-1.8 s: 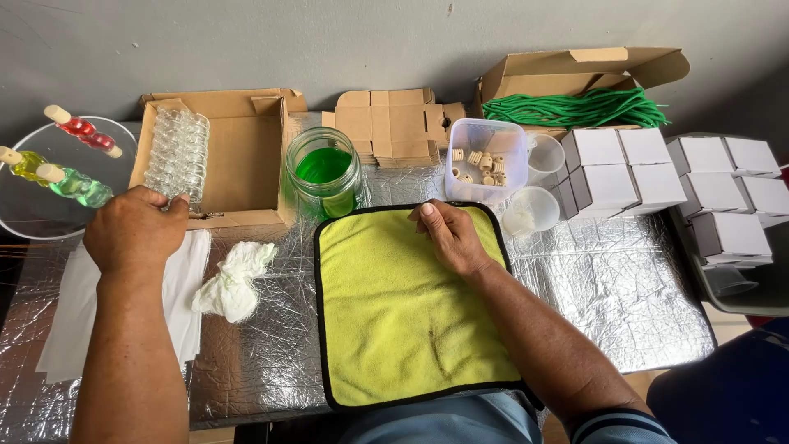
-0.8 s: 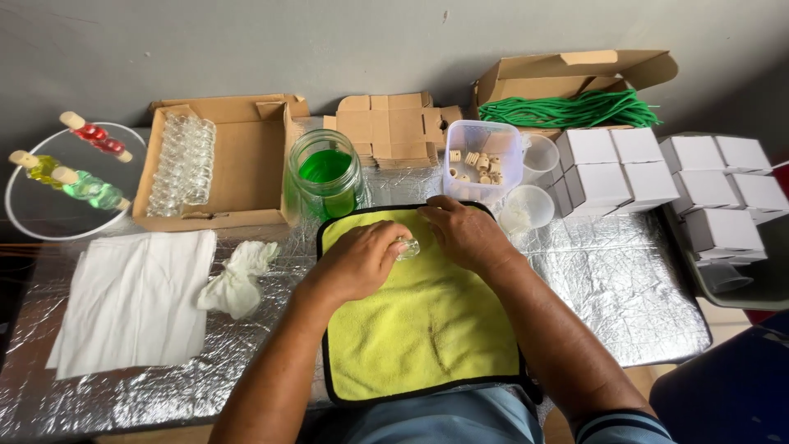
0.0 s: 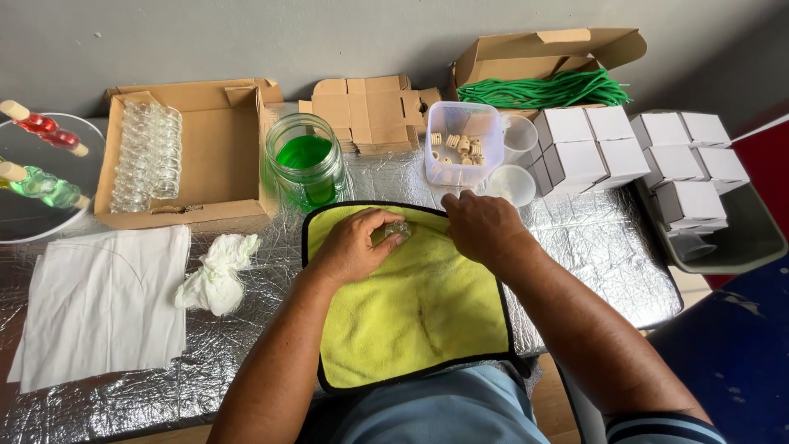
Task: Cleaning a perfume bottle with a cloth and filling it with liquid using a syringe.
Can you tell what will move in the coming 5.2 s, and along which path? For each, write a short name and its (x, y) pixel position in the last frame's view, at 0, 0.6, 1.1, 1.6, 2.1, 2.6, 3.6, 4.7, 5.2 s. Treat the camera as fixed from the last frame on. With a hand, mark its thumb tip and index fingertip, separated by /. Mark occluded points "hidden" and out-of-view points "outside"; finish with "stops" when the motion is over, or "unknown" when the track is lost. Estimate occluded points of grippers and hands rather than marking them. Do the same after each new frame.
small clear glass perfume bottle: (396, 231) (393, 226) (400, 223) (412, 221) (412, 225) (413, 227) hidden hidden hidden
yellow and grey microfiber cloth: (411, 294) (404, 295) (406, 291) (410, 293) (409, 295) (412, 298) (431, 295) (420, 271) (409, 268)
left hand: (400, 239)/(401, 220) (411, 233)/(404, 210) (414, 224)/(408, 206) (419, 236)/(418, 207) (406, 238)/(412, 194) (399, 236)/(394, 218) (427, 213)/(416, 219) (416, 190)/(406, 200) (393, 177)/(402, 191)
right hand: (452, 230)/(455, 211) (442, 213)/(420, 218) (422, 225)/(417, 213) (423, 230)/(428, 213) (418, 234)/(413, 207) (427, 232)/(421, 227) (440, 199)/(430, 207) (429, 178)/(417, 183) (413, 195)/(405, 181)

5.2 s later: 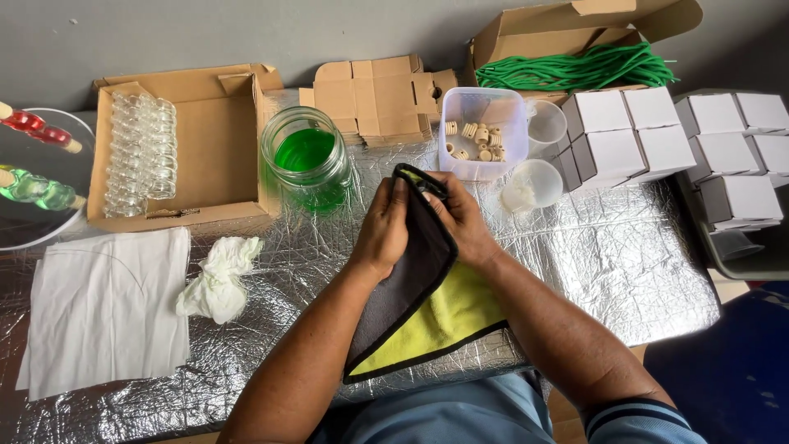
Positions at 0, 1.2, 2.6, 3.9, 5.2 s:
left hand: (403, 176)/(414, 189) (428, 199)/(424, 194) (416, 187)/(424, 195) (422, 197)/(413, 202) (424, 187)/(414, 191)
right hand: (426, 195)/(418, 179) (444, 182)/(421, 176) (446, 184)/(432, 172) (438, 183)/(421, 191) (455, 182)/(436, 169)

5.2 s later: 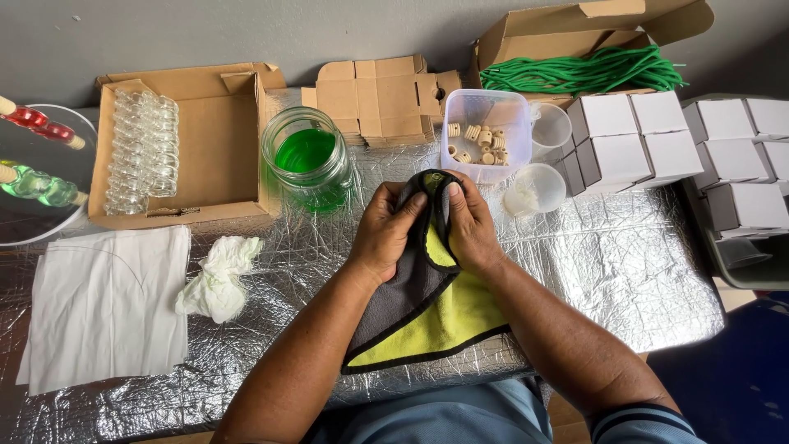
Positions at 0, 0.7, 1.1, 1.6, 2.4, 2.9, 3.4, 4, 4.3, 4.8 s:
left hand: (424, 191)/(415, 195) (427, 198)/(423, 190) (398, 179)/(405, 202) (418, 195)/(418, 198) (413, 192)/(418, 198) (433, 202)/(420, 191) (405, 185)/(413, 195) (397, 187)/(406, 201) (411, 185)/(426, 194) (406, 189)/(412, 192)
right hand: (456, 186)/(437, 173) (453, 181)/(431, 182) (417, 207)/(415, 176) (439, 185)/(424, 174) (434, 190)/(426, 170) (454, 184)/(434, 176) (430, 197)/(423, 182) (417, 205)/(417, 175) (445, 183)/(427, 182) (425, 201)/(420, 170)

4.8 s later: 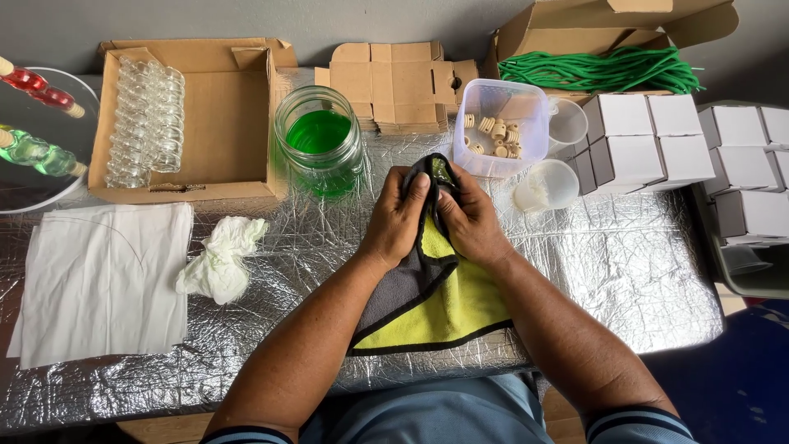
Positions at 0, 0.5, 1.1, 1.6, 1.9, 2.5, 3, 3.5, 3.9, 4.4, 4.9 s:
small clear glass perfume bottle: (441, 174) (442, 172) (438, 179) (438, 182) (446, 173) (442, 172) (440, 176) (437, 180) (434, 183) (435, 189) hidden
left hand: (419, 177)/(424, 181) (419, 174)/(431, 181) (416, 167)/(423, 186) (417, 165)/(424, 190) (429, 173)/(441, 187) (424, 177)/(433, 184) (425, 178)/(429, 192) (434, 193)/(437, 182) (414, 174)/(416, 193) (424, 173)/(425, 202) (438, 195)/(433, 189)
right hand: (437, 191)/(434, 159) (452, 178)/(441, 189) (438, 190)/(431, 172) (436, 191)/(433, 174) (455, 179)/(444, 158) (460, 178)/(443, 162) (455, 182)/(445, 166) (466, 178)/(443, 166) (429, 206)/(436, 162) (432, 205)/(444, 162) (455, 186)/(442, 172)

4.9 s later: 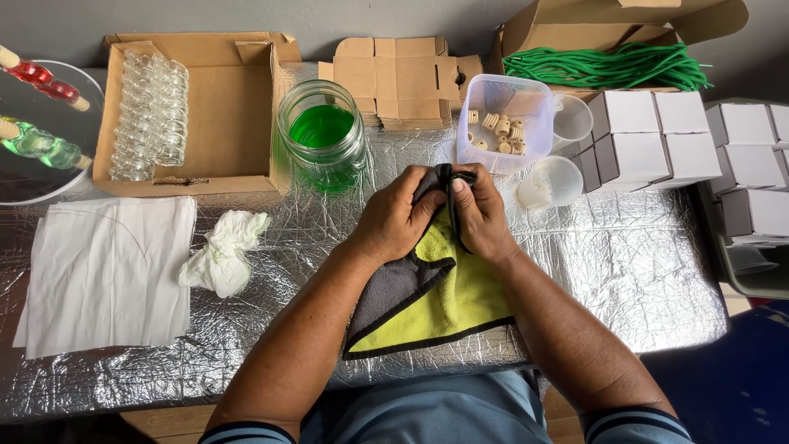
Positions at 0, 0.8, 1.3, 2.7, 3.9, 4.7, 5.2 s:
left hand: (441, 190)/(436, 184) (432, 187)/(441, 182) (441, 194)/(436, 165) (414, 161)/(421, 180) (436, 186)/(433, 190) (439, 175)/(435, 200) (431, 179)/(439, 176)
right hand: (458, 181)/(446, 167) (464, 188)/(447, 184) (457, 174)/(438, 177) (432, 194)/(423, 179) (455, 182)/(447, 192) (451, 186)/(443, 178) (464, 179)/(454, 174)

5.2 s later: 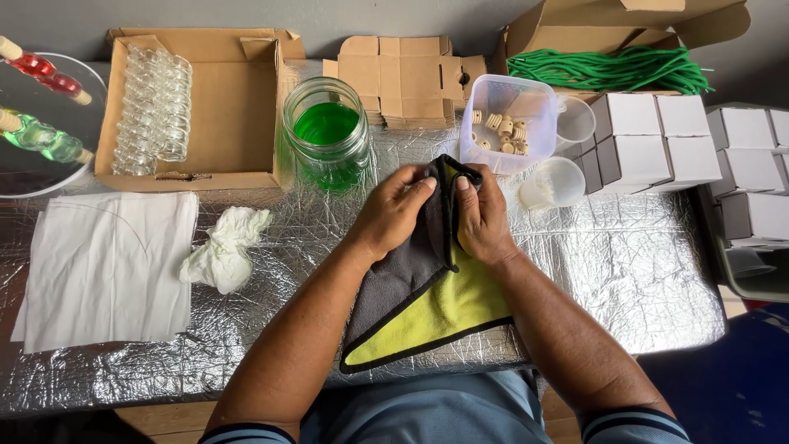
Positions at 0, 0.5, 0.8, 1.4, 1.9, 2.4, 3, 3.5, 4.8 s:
left hand: (435, 179)/(442, 176) (435, 181)/(443, 194) (444, 188)/(444, 196) (440, 184)/(454, 194) (442, 185)/(439, 202) (435, 171)/(441, 187) (433, 176)/(432, 183) (423, 172)/(428, 184) (439, 167)/(442, 175)
right hand: (467, 179)/(457, 174) (454, 191)/(448, 183) (462, 188)/(453, 179) (478, 177)/(457, 175) (464, 182)/(454, 178) (457, 176)/(444, 186) (450, 174)/(436, 178) (445, 178)/(436, 183) (446, 181)/(442, 175)

